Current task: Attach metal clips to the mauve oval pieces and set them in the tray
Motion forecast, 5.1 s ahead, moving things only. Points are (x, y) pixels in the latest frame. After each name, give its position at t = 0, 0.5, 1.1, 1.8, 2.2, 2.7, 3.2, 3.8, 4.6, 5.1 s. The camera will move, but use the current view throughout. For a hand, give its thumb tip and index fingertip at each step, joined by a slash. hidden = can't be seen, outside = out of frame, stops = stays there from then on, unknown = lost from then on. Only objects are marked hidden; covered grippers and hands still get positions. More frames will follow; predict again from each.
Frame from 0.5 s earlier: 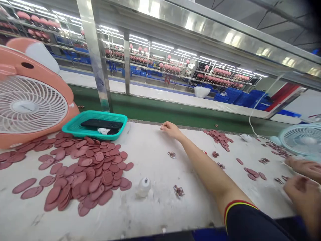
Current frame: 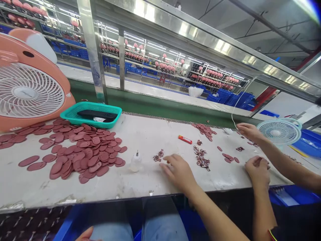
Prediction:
small metal clip: hidden (159, 208) outside outside outside outside outside outside outside outside
right hand: (160, 164)/(161, 159) (161, 216)/(154, 207) outside outside outside outside outside outside outside outside

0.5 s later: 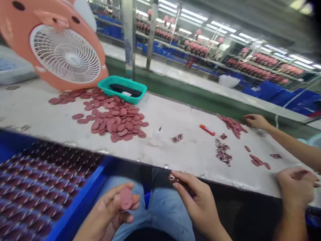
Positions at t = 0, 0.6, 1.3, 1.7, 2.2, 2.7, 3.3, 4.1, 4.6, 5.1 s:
mauve oval piece: hidden (125, 212) (124, 208) (122, 206) (121, 219) (120, 214) (118, 214) (93, 191) outside outside
small metal clip: (173, 178) (136, 204) (133, 203) (129, 208) (129, 234) (127, 220) (122, 221) (89, 202) outside outside
right hand: (174, 184)/(169, 176) (134, 212)/(131, 204) (133, 211)/(130, 207) (130, 211)/(125, 211) (132, 232)/(121, 232) outside/(117, 201) (122, 221)/(112, 222) (97, 202)/(90, 200) (99, 214)/(91, 222) (120, 202)/(114, 203)

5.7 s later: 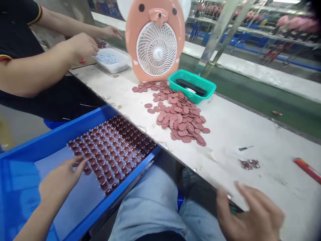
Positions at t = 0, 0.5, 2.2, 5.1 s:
translucent glue bottle: (223, 154) (235, 158) outside (226, 152)
mauve oval piece: hidden (176, 143) (193, 204) hidden
left hand: (91, 157)/(88, 158) (174, 156)/(176, 145) (193, 207)/(193, 192) unknown
right hand: (215, 184)/(234, 180) (225, 161)/(227, 155) outside/(251, 237) (264, 122)/(260, 116)

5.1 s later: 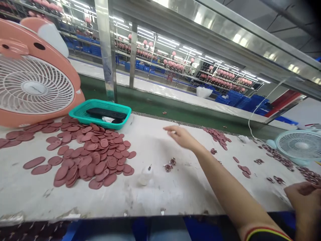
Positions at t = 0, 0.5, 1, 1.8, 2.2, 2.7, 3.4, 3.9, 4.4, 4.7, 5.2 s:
small metal clip: (165, 112) (171, 114) (163, 204) hidden hidden hidden hidden hidden hidden hidden hidden
right hand: (164, 135)/(162, 130) (168, 113)/(169, 111) (168, 194)/(166, 190) outside outside outside outside outside outside outside outside

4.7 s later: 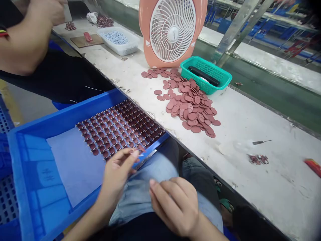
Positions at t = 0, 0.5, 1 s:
mauve oval piece: (139, 151) (97, 159) hidden
small metal clip: (134, 152) (92, 158) hidden
left hand: (136, 153)/(133, 153) (101, 156)/(96, 158) (118, 142)/(117, 139)
right hand: (157, 186)/(153, 182) (184, 183)/(180, 180) (223, 166)/(258, 158)

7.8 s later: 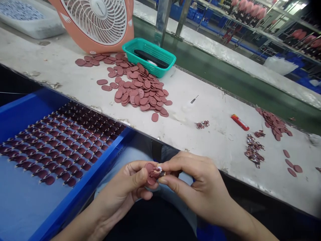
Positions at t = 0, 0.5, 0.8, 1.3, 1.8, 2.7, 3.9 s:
mauve oval piece: (150, 173) (150, 173) (149, 175) (147, 173) (145, 173) (139, 170) (37, 187)
small metal clip: (158, 171) (155, 177) (155, 181) (153, 178) (151, 179) (144, 174) (26, 191)
left hand: (152, 169)/(157, 170) (150, 169)/(155, 173) (150, 173)/(154, 176) (148, 171)/(152, 175) (147, 172)/(153, 175) (137, 167)/(149, 169) (36, 188)/(34, 191)
right hand: (160, 180)/(157, 174) (160, 182)/(155, 179) (160, 183)/(155, 182) (155, 182)/(151, 179) (156, 181)/(149, 176) (147, 178)/(142, 175) (137, 168)/(129, 168)

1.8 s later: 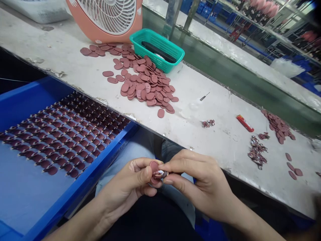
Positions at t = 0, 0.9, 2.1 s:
mauve oval piece: (154, 168) (147, 165) (40, 176)
small metal clip: (160, 174) (153, 169) (30, 180)
left hand: (157, 167)/(160, 171) (147, 162)/(156, 165) (40, 177)/(37, 180)
right hand: (166, 177)/(159, 171) (156, 173)/(151, 170) (143, 163)/(135, 162)

